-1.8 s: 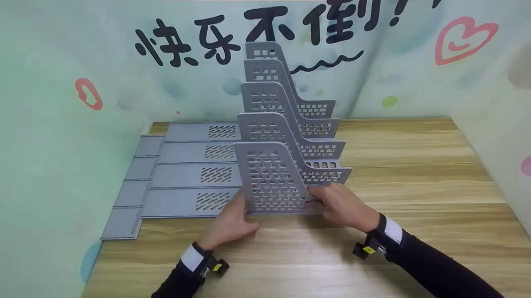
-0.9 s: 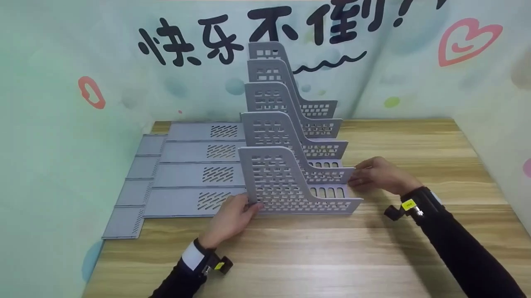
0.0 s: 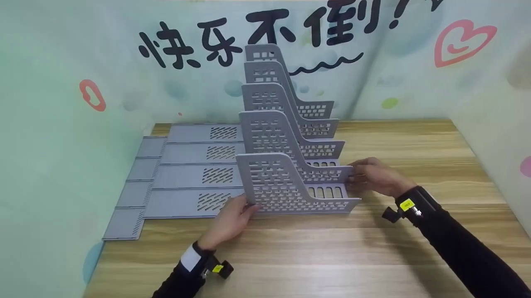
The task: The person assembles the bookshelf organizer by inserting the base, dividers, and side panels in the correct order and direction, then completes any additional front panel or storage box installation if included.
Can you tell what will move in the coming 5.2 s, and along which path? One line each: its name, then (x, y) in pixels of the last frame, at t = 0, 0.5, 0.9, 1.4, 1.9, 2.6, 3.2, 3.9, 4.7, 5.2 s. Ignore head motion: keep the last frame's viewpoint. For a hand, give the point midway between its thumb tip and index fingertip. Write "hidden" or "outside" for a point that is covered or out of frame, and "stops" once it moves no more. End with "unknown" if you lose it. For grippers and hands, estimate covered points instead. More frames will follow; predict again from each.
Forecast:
gray perforated organizer frame with five dividers: (287, 141) (289, 138) (300, 136) (332, 136) (347, 139) (367, 150) (366, 155) (360, 151) (356, 154) (355, 152)
large gray grooved panel with vents: (200, 166) (200, 166) (200, 166) (200, 166) (202, 166) (235, 173) stops
left hand: (261, 193) (262, 194) (274, 196) (269, 193) (237, 187) (264, 200) (249, 161) (265, 113) (272, 113) (275, 114)
right hand: (346, 167) (344, 163) (353, 156) (398, 132) (407, 129) (422, 126) (410, 126) (403, 119) (422, 150) (427, 166)

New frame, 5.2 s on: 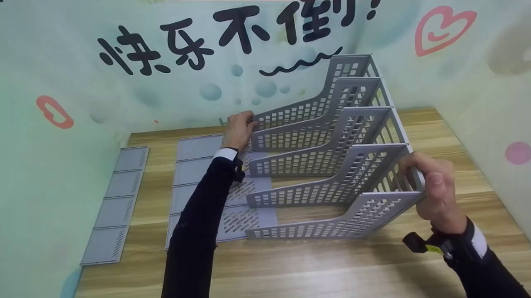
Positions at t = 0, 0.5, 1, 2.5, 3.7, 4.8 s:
left hand: (255, 117) (254, 113) (255, 111) (241, 147) (255, 114) (255, 115)
right hand: (415, 169) (412, 158) (411, 150) unknown

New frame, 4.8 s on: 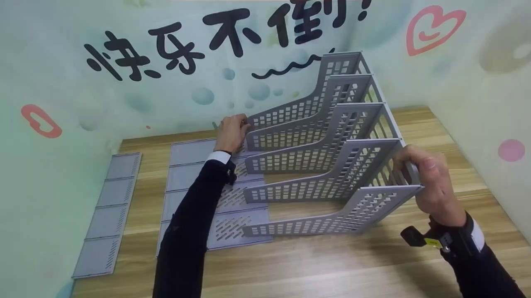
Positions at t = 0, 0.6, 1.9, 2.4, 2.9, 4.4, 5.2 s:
left hand: (248, 118) (248, 118) (252, 136) (251, 137) (250, 137) (251, 162) (250, 164)

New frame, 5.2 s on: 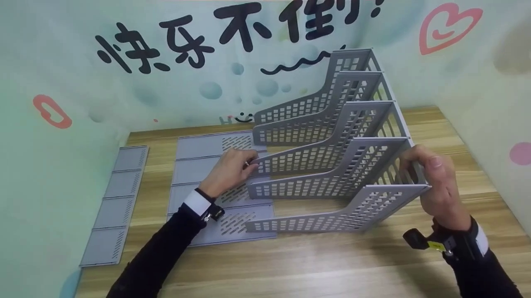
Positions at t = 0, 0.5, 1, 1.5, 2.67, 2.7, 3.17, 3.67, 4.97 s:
left hand: (256, 160) (257, 161) (258, 161) (258, 159) (260, 160) (260, 160) (259, 157) (251, 120) (256, 137)

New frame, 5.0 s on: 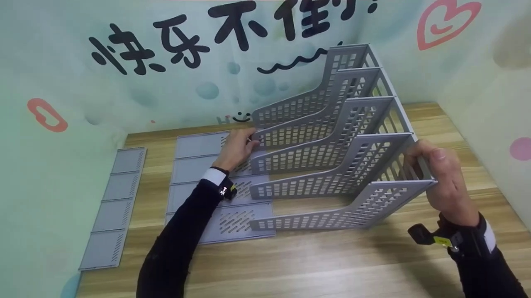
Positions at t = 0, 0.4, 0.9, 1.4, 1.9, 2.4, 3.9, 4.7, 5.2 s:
left hand: (254, 137) (256, 137) (259, 159) (255, 161) (254, 163) (255, 164) (256, 188) (250, 200) (253, 190)

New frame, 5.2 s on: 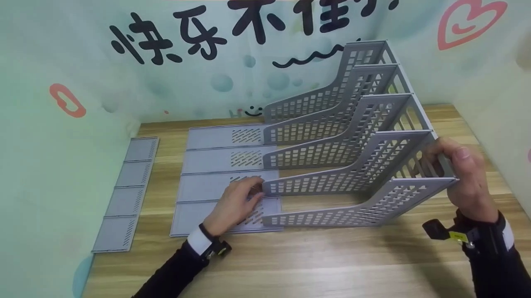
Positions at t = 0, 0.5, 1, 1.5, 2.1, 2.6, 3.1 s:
left hand: (263, 184) (263, 186) (265, 186) (265, 187) (264, 188) (275, 218) (275, 218)

